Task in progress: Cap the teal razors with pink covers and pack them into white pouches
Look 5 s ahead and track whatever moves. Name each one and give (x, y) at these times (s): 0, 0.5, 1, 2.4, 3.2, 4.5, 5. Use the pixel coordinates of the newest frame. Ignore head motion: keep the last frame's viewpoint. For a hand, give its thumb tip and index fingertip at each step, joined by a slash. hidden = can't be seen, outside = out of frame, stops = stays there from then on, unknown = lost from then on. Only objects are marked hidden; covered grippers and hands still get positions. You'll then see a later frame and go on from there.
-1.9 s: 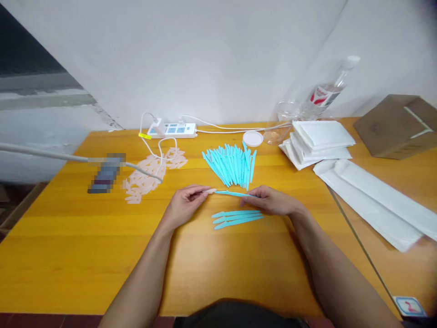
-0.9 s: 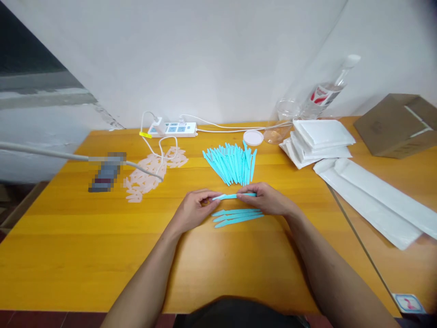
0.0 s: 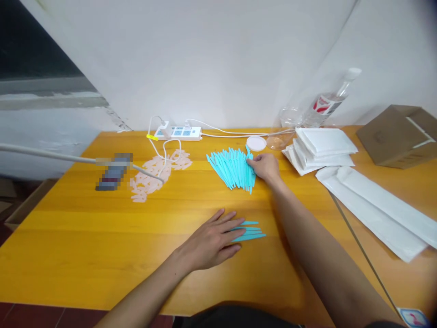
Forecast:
teal razor: (249, 159) (238, 200) (237, 204) (234, 212) (244, 222) (237, 223) (237, 223)
teal razor: hidden hidden hidden hidden (252, 174) (236, 198) (236, 198)
pink razor cover: hidden hidden (190, 174) (219, 213) hidden (218, 222) (218, 222)
left hand: (238, 249)/(249, 232) (187, 169)/(189, 168) (192, 178)/(192, 181) (218, 213)/(215, 219) (243, 244)/(257, 231) (207, 189)/(203, 190) (212, 195)/(207, 197)
right hand: (246, 160)/(252, 164) (247, 200)/(257, 210) (244, 203)/(249, 212) (237, 209)/(242, 218) (252, 174)/(256, 176) (243, 198)/(247, 205) (243, 198)/(248, 205)

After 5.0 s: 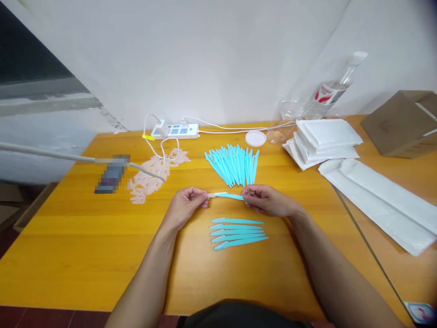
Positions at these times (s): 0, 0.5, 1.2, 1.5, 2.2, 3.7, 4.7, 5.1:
teal razor: (236, 196) (235, 216) stops
teal razor: hidden hidden (252, 171) (252, 170) (251, 170) (237, 195) (234, 208) (239, 213)
pink razor cover: (212, 195) (219, 216) stops
pink razor cover: hidden hidden hidden hidden hidden (213, 194) (221, 208) (220, 214)
left hand: (210, 194)/(206, 197) (215, 215)/(213, 221) (219, 206)/(225, 198) (187, 182)/(189, 179) (182, 173)/(182, 176) (213, 196)/(212, 194) (220, 208)/(222, 210) (233, 216)/(240, 210)
right hand: (242, 196)/(248, 204) (242, 214)/(247, 216) (252, 170)/(255, 171) (252, 171)/(254, 176) (250, 171)/(254, 174) (241, 196)/(237, 201) (236, 207)/(240, 218) (257, 172)/(259, 172)

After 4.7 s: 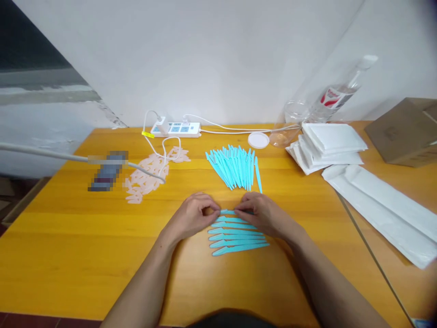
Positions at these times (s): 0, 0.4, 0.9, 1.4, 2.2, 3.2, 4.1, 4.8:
teal razor: (236, 212) (240, 218) stops
teal razor: (258, 174) (258, 172) (266, 173) (238, 200) (236, 204) (238, 217) stops
teal razor: hidden hidden hidden hidden (254, 167) (260, 166) (243, 200) (242, 199)
pink razor cover: hidden hidden hidden (195, 188) (222, 202) (219, 215) stops
left hand: (220, 212)/(222, 214) (233, 221)/(241, 214) (178, 164)/(180, 165) (196, 185)/(198, 184) (220, 203)/(220, 205) (199, 184)/(205, 179) (210, 197)/(214, 191) (201, 195)/(209, 196)
right hand: (237, 212)/(241, 222) (259, 175)/(261, 175) (268, 177)/(265, 179) (241, 200)/(245, 206) (239, 203)/(240, 210) (260, 172)/(261, 175) (247, 200)/(246, 205) (247, 200)/(246, 204)

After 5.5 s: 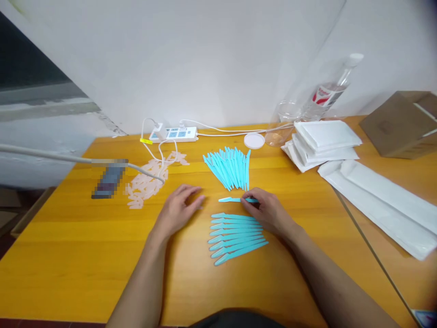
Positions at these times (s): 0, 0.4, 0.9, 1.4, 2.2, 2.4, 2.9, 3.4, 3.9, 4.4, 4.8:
teal razor: (240, 200) (239, 199) (240, 200) (239, 200) (239, 199) (238, 200) (234, 210) stops
pink razor cover: (201, 203) (200, 204) (208, 203) (211, 201) (213, 200) (219, 201) (218, 211) stops
left hand: (202, 200)/(202, 191) (198, 204)/(200, 206) (206, 203)/(212, 201) (207, 207)/(210, 194) (209, 201)/(212, 202) (214, 203)/(217, 204) (211, 204)/(214, 203) (216, 218)/(221, 206) (216, 219)/(222, 205) (217, 237)/(225, 204) (217, 238)/(225, 205)
right hand: (245, 201)/(244, 204) (245, 201)/(243, 204) (245, 201)/(243, 204) (244, 201)/(244, 204) (245, 201)/(243, 203) (244, 201)/(243, 204) (241, 206)/(239, 209) (242, 208)/(241, 209) (239, 218)/(238, 207) stops

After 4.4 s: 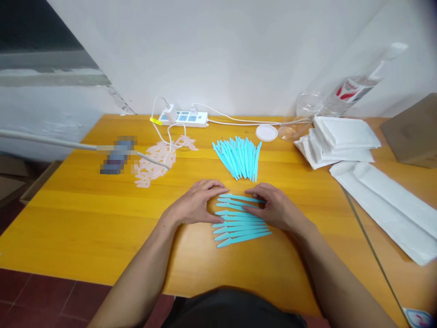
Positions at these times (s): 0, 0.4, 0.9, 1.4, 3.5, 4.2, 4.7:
long white pouch: (404, 198) (404, 198) (404, 198) (404, 198) (423, 188) (306, 206) (312, 195)
left hand: (222, 222)/(232, 192) (222, 223)/(232, 192) (223, 219)/(231, 192) (221, 209)/(228, 190) (224, 194)/(227, 180) (263, 195)/(262, 183) (225, 193)/(226, 188)
right hand: (245, 206)/(246, 195) (246, 206)/(246, 196) (262, 191)/(262, 184) (272, 184)/(273, 181) (387, 188)/(403, 189) (274, 212)/(274, 177) (281, 196)/(270, 180)

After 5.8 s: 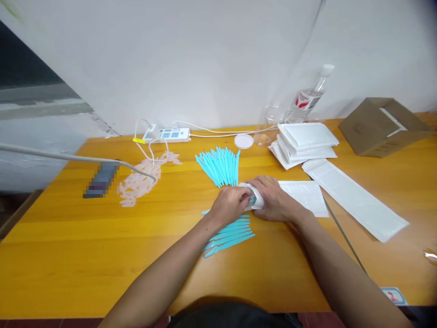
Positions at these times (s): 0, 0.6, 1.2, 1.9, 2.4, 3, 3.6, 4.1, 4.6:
teal razor: (225, 220) (225, 220) (225, 220) (225, 220) (225, 220) (225, 220) (226, 221) (238, 199) hidden
teal razor: (226, 216) (226, 216) (226, 216) (226, 216) (226, 216) (231, 199) hidden hidden hidden
teal razor: hidden hidden (226, 210) (231, 199) hidden hidden hidden hidden hidden
pink razor cover: (209, 216) (209, 216) (209, 216) (209, 216) (209, 216) (215, 203) hidden hidden hidden
left hand: (247, 198)/(251, 202) (245, 200)/(243, 206) (223, 202)/(223, 204) (217, 203)/(218, 205) (212, 214)/(214, 214) (214, 205)/(213, 207) (205, 224)/(206, 226) (227, 205)/(229, 207) (203, 230)/(204, 232)
right hand: (254, 206)/(246, 189) (253, 206)/(246, 186) (257, 207)/(247, 177) (256, 206)/(246, 178) (254, 208)/(245, 178) (253, 208)/(245, 176) (253, 210)/(243, 178) stops

